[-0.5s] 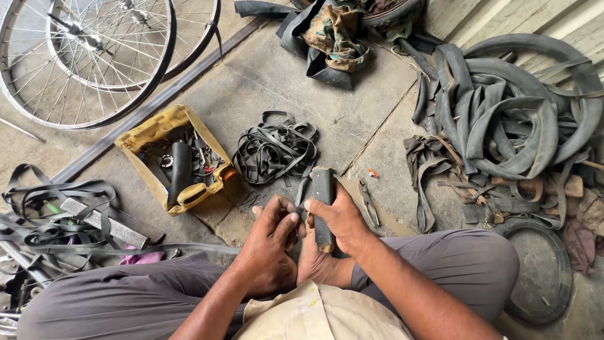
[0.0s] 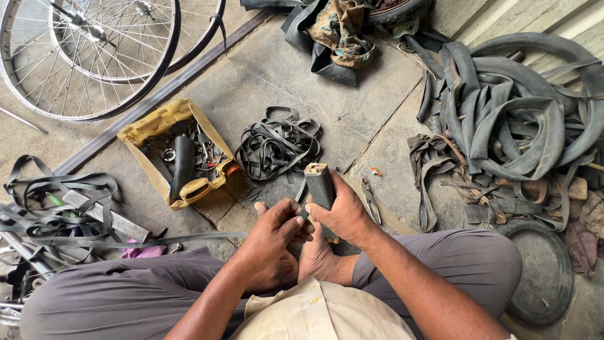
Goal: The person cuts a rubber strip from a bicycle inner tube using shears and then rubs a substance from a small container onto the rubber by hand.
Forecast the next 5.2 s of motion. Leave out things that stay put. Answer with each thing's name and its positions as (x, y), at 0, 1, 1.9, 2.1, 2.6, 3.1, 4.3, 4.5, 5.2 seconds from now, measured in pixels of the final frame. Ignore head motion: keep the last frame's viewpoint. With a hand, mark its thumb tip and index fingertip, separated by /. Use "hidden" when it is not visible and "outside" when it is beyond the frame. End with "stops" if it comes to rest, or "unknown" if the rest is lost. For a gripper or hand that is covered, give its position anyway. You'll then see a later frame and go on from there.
wooden block wrapped in dark sandpaper: (320, 187) (305, 226) (314, 234) (338, 173) (336, 182) (327, 208) (329, 176) (315, 233) (335, 178)
right hand: (309, 207)/(315, 184) (298, 212)/(313, 174) (312, 217)/(325, 178) (329, 168)/(348, 142) (330, 175)/(348, 146) (327, 192)/(345, 159) (323, 168)/(342, 140) (314, 213)/(328, 174) (329, 168)/(347, 142)

